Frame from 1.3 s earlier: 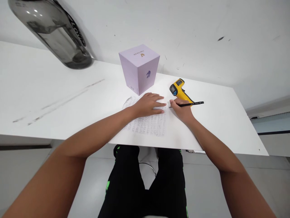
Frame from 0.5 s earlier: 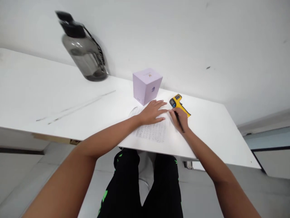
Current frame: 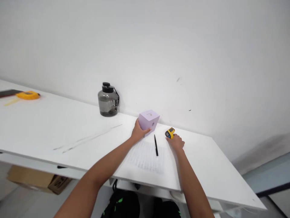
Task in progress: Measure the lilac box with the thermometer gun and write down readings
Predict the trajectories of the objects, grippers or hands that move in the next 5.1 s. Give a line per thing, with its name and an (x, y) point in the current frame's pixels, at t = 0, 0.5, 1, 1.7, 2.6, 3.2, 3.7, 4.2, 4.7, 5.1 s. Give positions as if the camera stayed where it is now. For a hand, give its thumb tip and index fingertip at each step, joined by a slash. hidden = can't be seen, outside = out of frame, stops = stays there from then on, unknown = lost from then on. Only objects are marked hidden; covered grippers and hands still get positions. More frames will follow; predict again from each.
lilac box: (149, 122) (149, 124) (150, 125) (150, 125) (151, 125) (151, 125) (151, 125) (154, 126) (149, 123) (150, 123)
yellow thermometer gun: (171, 134) (160, 135) (159, 134) (159, 135) (168, 131) (167, 132) (170, 129) (172, 127) (174, 136) (178, 139)
right hand: (168, 137)/(172, 136) (162, 130)/(154, 136) (161, 130)/(154, 136) (161, 132)/(154, 137) (176, 133)/(161, 132) (173, 132)/(161, 134) unknown

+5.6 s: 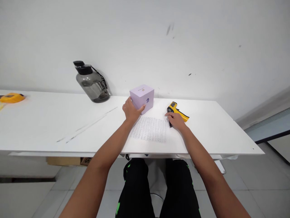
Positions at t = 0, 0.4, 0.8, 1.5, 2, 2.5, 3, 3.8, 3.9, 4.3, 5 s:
black pen: (170, 122) (170, 114) (162, 115) (162, 114) (162, 115) (162, 116) (161, 116) (161, 115) (161, 115) (161, 115) (164, 118)
left hand: (143, 105)/(132, 96) (162, 128)/(163, 116) (158, 123)/(157, 120) (160, 124)/(161, 120) (160, 124)/(161, 120) (160, 124)/(161, 119) (160, 124)/(161, 119) (160, 124)/(163, 117) (160, 124)/(163, 118) (160, 124)/(162, 119) (160, 124)/(160, 112)
right hand: (167, 116)/(163, 116) (165, 112)/(168, 114) (161, 113)/(162, 111) (158, 114)/(162, 121) (159, 116)/(161, 122) (159, 115)/(162, 122) (159, 115)/(161, 121) (159, 114)/(163, 121) (160, 114)/(163, 121) (159, 115)/(163, 121) (167, 111)/(167, 108)

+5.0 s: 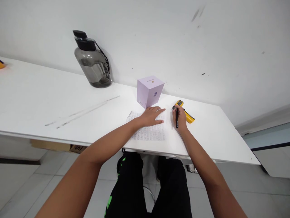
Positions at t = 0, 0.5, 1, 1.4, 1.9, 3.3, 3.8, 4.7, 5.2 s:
lilac box: (150, 91) (150, 91) (150, 91) (150, 90) (160, 94) stops
yellow thermometer gun: (183, 111) (183, 111) (180, 108) (184, 106) (175, 106) stops
black pen: (177, 117) (159, 126) stops
left hand: (163, 121)/(164, 109) (162, 109)/(163, 103) (158, 104)/(154, 94) (151, 104)/(137, 88) (160, 107)/(148, 91) (161, 109)/(151, 94) stops
right hand: (173, 109)/(173, 106) (170, 111)/(174, 100) (175, 111)/(179, 108) (185, 103)/(180, 104) (167, 112)/(177, 100) (167, 112)/(171, 105) (166, 112)/(171, 106) stops

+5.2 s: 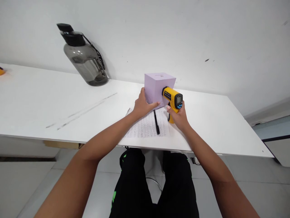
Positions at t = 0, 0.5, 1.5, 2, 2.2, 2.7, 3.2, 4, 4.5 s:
lilac box: (159, 90) (159, 89) (159, 90) (150, 84) stops
yellow thermometer gun: (173, 100) (173, 100) (172, 100) (177, 98) (172, 99) (170, 103) (167, 107) (174, 105) (168, 105)
left hand: (161, 103)/(149, 90) (160, 103)/(149, 89) (160, 103)/(149, 89) (151, 98)/(138, 83) (151, 99)/(138, 83) (151, 98)/(138, 83) stops
right hand: (166, 106)/(172, 101) (166, 106)/(172, 101) (166, 106)/(171, 100) (175, 104)/(178, 92) (172, 106)/(173, 95) (172, 108)/(170, 98) (171, 113)/(166, 102) (178, 111)/(171, 100) (175, 110)/(165, 103)

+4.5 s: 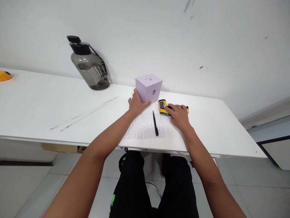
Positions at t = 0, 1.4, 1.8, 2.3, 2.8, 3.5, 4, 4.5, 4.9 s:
yellow thermometer gun: (167, 108) (177, 109) stops
black pen: (155, 124) (155, 124) (165, 119) (182, 117) (177, 113) (177, 111) stops
left hand: (151, 102)/(140, 88) (151, 102)/(139, 89) (153, 101)/(138, 86) (163, 118)/(160, 112) (164, 126)/(165, 115) stops
right hand: (174, 113)/(164, 107) (159, 114)/(157, 109) (164, 111)/(162, 108) (166, 109)/(168, 117) stops

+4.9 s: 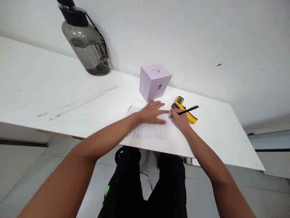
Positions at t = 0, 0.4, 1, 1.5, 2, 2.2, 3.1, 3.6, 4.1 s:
lilac box: (155, 82) (155, 82) (153, 82) (148, 81) (159, 86) (158, 89) (165, 93) stops
yellow thermometer gun: (182, 108) (182, 108) (182, 108) (179, 107) (187, 104) (182, 109) (181, 113) stops
black pen: (184, 111) (186, 116) (156, 113) stops
left hand: (167, 124)/(168, 113) (167, 118)/(169, 106) (155, 94)/(136, 75) (151, 88)/(138, 79) (159, 94)/(144, 78) (160, 92)/(146, 82) (165, 101)/(149, 85) stops
right hand: (169, 108)/(171, 117) (174, 106)/(168, 111) (172, 109)/(168, 101) (171, 110)/(180, 105) (181, 102)/(180, 103) (185, 111)/(173, 109) (203, 113)/(168, 111) stops

